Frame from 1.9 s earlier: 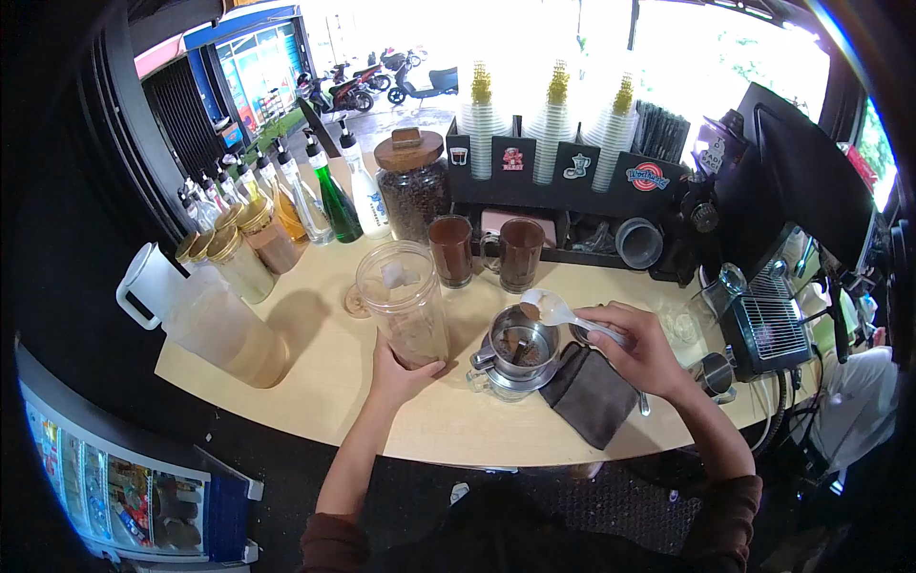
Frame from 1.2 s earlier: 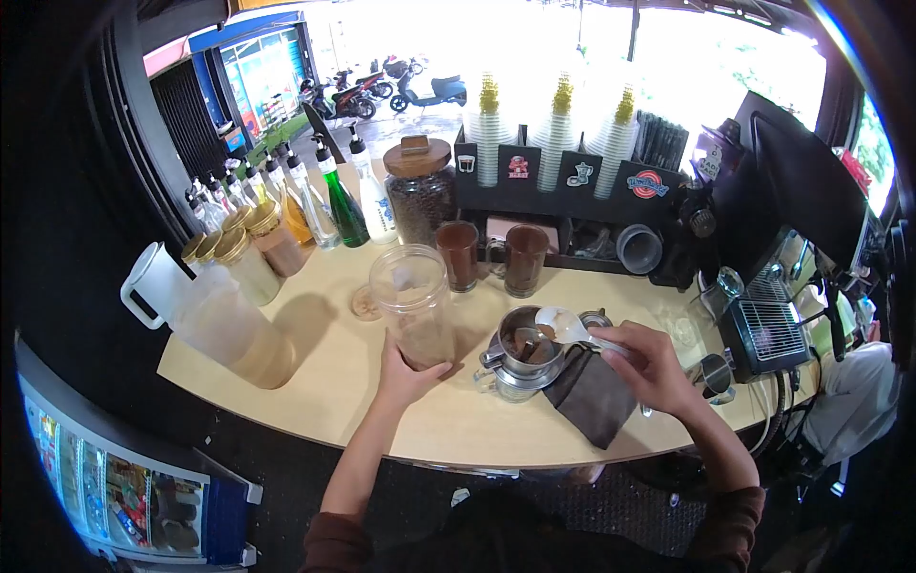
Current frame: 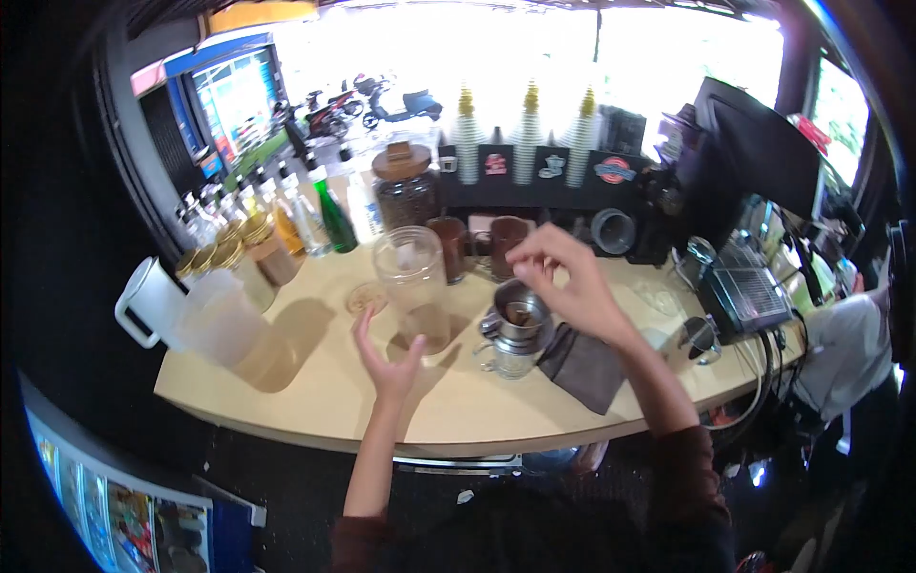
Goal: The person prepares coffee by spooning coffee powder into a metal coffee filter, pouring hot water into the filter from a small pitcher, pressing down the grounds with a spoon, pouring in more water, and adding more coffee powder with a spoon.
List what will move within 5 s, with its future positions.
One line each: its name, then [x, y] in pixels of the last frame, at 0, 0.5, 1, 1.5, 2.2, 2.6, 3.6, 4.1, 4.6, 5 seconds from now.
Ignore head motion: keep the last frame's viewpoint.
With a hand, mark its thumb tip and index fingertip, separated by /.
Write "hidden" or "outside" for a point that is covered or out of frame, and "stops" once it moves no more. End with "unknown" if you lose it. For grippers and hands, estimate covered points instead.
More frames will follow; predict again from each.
small steel pitcher: [693, 344] [693, 344] [692, 344] [658, 331] [584, 274] [573, 266] [566, 266] [568, 267] [563, 258] [558, 254]
left hand: [422, 337]/[371, 310] [665, 385]/[667, 346] [696, 371]/[687, 325] [668, 353]/[644, 292] [529, 352]/[494, 298] stops
right hand: [520, 271]/[518, 259] [702, 359]/[705, 354] [712, 349]/[712, 355] [687, 323]/[693, 331] [610, 244]/[629, 249] [594, 241]/[616, 237] [573, 247]/[599, 237] [573, 248]/[600, 239] [570, 240]/[594, 231] [563, 235]/[589, 229]

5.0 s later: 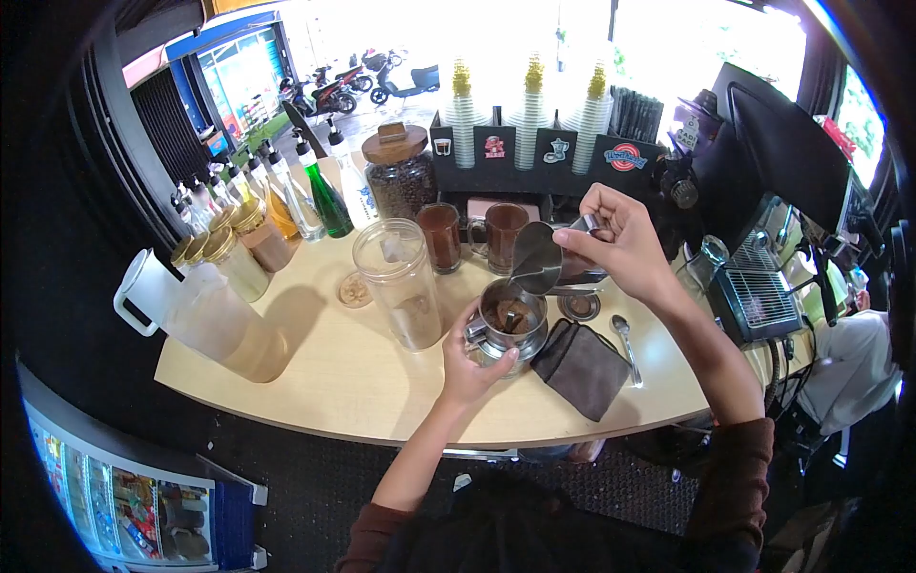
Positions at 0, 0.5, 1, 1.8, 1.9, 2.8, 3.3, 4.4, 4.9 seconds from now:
small steel pitcher: [550, 258] [569, 260] [586, 274] [644, 375] [651, 381] [606, 392] stops
metal spoon: [627, 348] [627, 348] [627, 348] hidden hidden [632, 327] [578, 298] [518, 311] [519, 311]
left hand: [516, 350]/[482, 299] [517, 350]/[481, 299] [517, 350]/[482, 299] [511, 349]/[479, 304] [508, 348]/[481, 305] [521, 359]/[493, 291] [521, 353]/[499, 292] [526, 351]/[494, 285] [516, 347]/[495, 273]
right hand: [558, 236]/[588, 230] [563, 228]/[595, 223] [565, 233]/[597, 228] [625, 330]/[634, 335] [625, 333]/[633, 339] [647, 356]/[648, 353] [619, 297]/[621, 299] [546, 311]/[540, 300] [548, 308]/[542, 297]

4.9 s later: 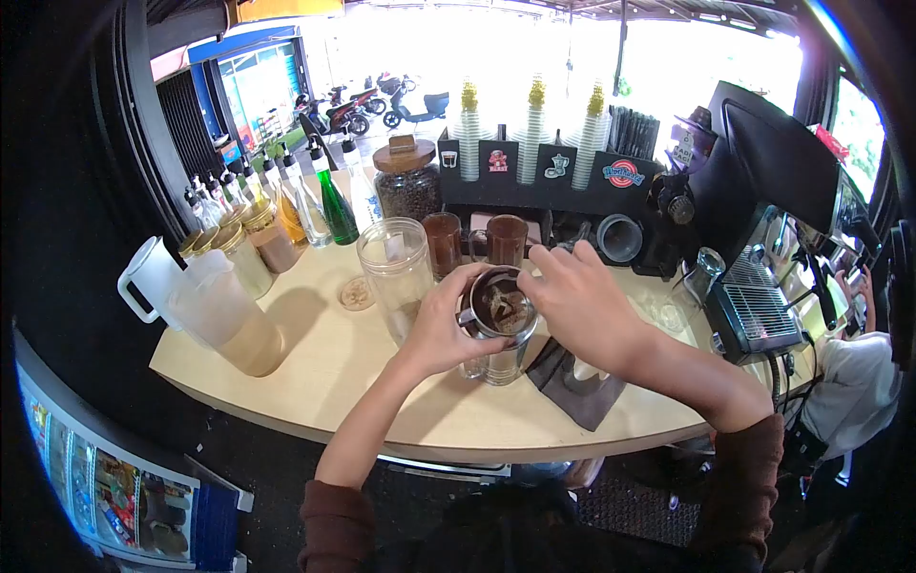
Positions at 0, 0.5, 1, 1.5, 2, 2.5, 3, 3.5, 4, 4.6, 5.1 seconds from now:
metal spoon: [512, 298] [518, 293] [521, 297] [524, 306] [523, 297] [519, 307] [513, 312] [529, 306] [524, 286] [511, 288] [507, 293]
left hand: [510, 343]/[492, 268] [491, 344]/[503, 265] [505, 347]/[506, 269] [504, 348]/[507, 271] [505, 348]/[506, 271] [504, 345]/[506, 271] [491, 343]/[514, 269] [494, 349]/[515, 272] [495, 342]/[517, 270] [507, 340]/[499, 269] [504, 328]/[480, 266]
right hand: [542, 300]/[536, 290] [554, 309]/[545, 289] [553, 325]/[542, 302] [558, 331]/[551, 311] [554, 335]/[550, 310] [553, 346]/[535, 309] [545, 344]/[538, 325] [563, 335]/[554, 319] [562, 316]/[561, 304] [540, 328]/[537, 312] [545, 324]/[536, 293]

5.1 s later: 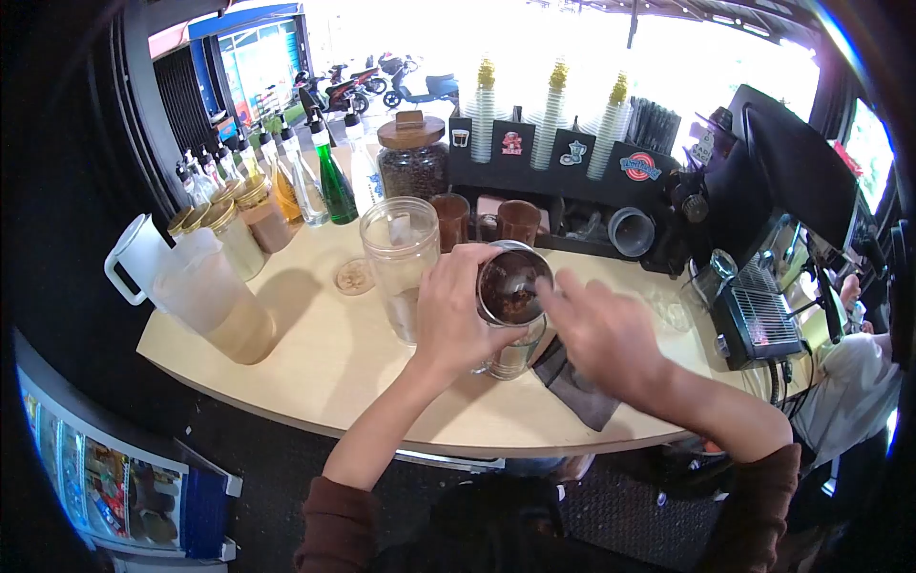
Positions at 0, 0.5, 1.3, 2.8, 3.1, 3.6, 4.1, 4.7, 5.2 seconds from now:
metal spoon: [531, 288] [523, 285] [538, 300] [540, 293] [538, 289] [541, 281] [544, 291] [550, 303] [555, 293]
left hand: [520, 323]/[499, 255] [518, 335]/[505, 255] [503, 335]/[517, 256] [521, 337]/[517, 259] [525, 333]/[505, 255] [529, 333]/[509, 254] [529, 329]/[516, 251] [532, 337]/[517, 259] [530, 336]/[504, 261]
right hand: [568, 323]/[560, 289] [560, 326]/[547, 288] [572, 319]/[566, 302] [571, 318]/[569, 302] [564, 323]/[563, 302] [569, 327]/[557, 279] [574, 327]/[571, 293] [576, 338]/[575, 309] [585, 322]/[581, 298]

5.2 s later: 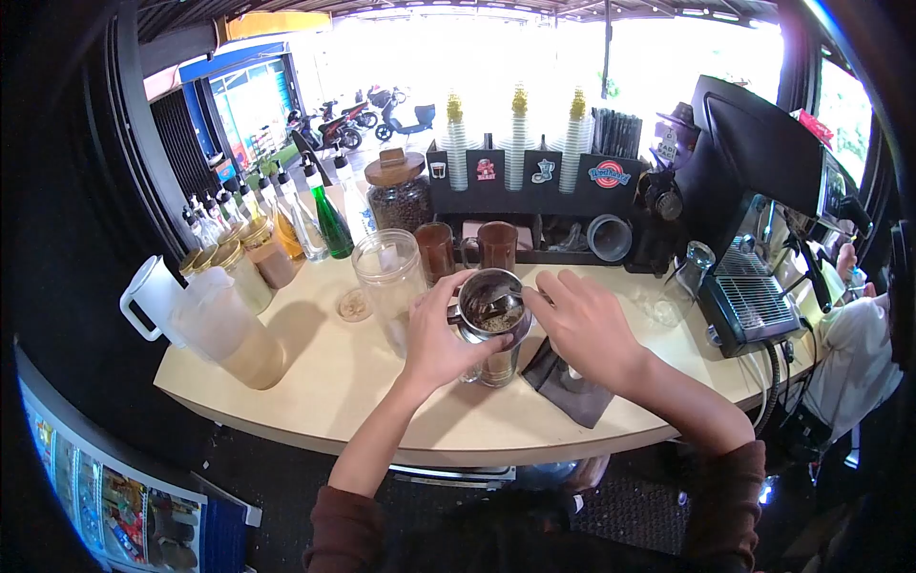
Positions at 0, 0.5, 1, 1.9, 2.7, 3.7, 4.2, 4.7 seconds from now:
small steel pitcher: [577, 377] [577, 377] [577, 377] [596, 303] [527, 251] stops
metal spoon: [520, 298] [505, 309] [502, 309] [446, 293] [449, 287] [451, 287] [453, 289] [446, 284]
left hand: [505, 339]/[475, 276] [503, 340]/[477, 271] [503, 310]/[501, 303] [428, 288]/[428, 286] [428, 280]/[428, 282] stops
right hand: [550, 321]/[543, 300] [534, 323]/[527, 309] [553, 323]/[550, 301] [630, 272]/[637, 294] [538, 225]/[566, 234] [538, 231]/[571, 235] stops

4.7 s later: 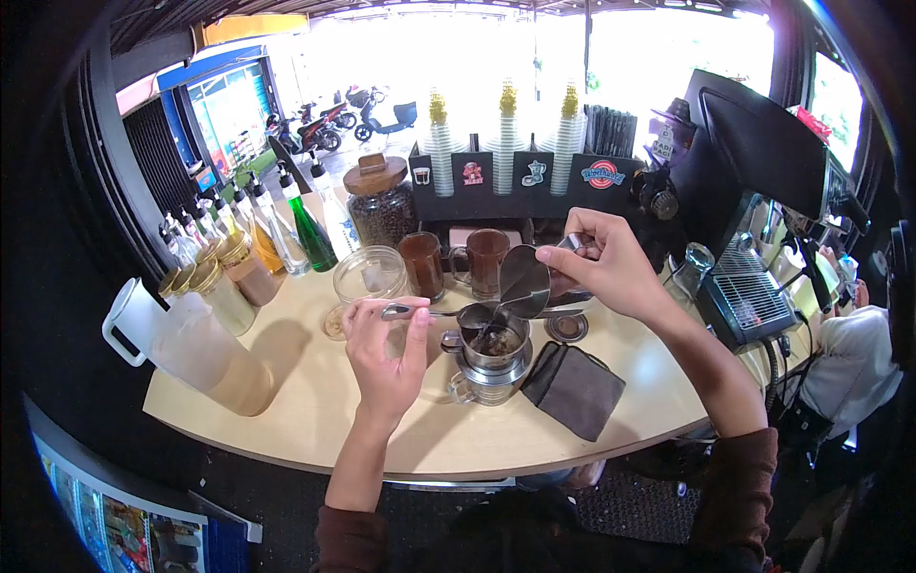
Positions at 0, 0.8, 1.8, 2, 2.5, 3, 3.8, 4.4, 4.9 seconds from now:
small steel pitcher: [537, 281] [509, 275] [559, 288] [573, 303] [608, 378] [636, 400] stops
metal spoon: [439, 312] [415, 317] [430, 317] [443, 323] [465, 328] [488, 329] [510, 340] [501, 339] [502, 353]
metal coffee filter: [492, 342] [492, 342] [492, 342] [492, 342] [492, 342] [492, 342] [493, 336] [488, 322] [485, 319]
left hand: [424, 310]/[425, 314] [397, 315]/[399, 319] [412, 317]/[413, 321] [424, 319]/[423, 318] [451, 328]/[452, 322] [483, 329]/[486, 323] [516, 376]/[479, 305] [509, 360]/[462, 297] [511, 355]/[459, 291]
right hand: [539, 253]/[577, 259] [515, 247]/[553, 255] [556, 259]/[597, 262] [570, 266]/[608, 271] [622, 334]/[634, 349] [628, 333]/[638, 314] [521, 349]/[516, 336] [519, 361]/[512, 350] [517, 374]/[515, 359]

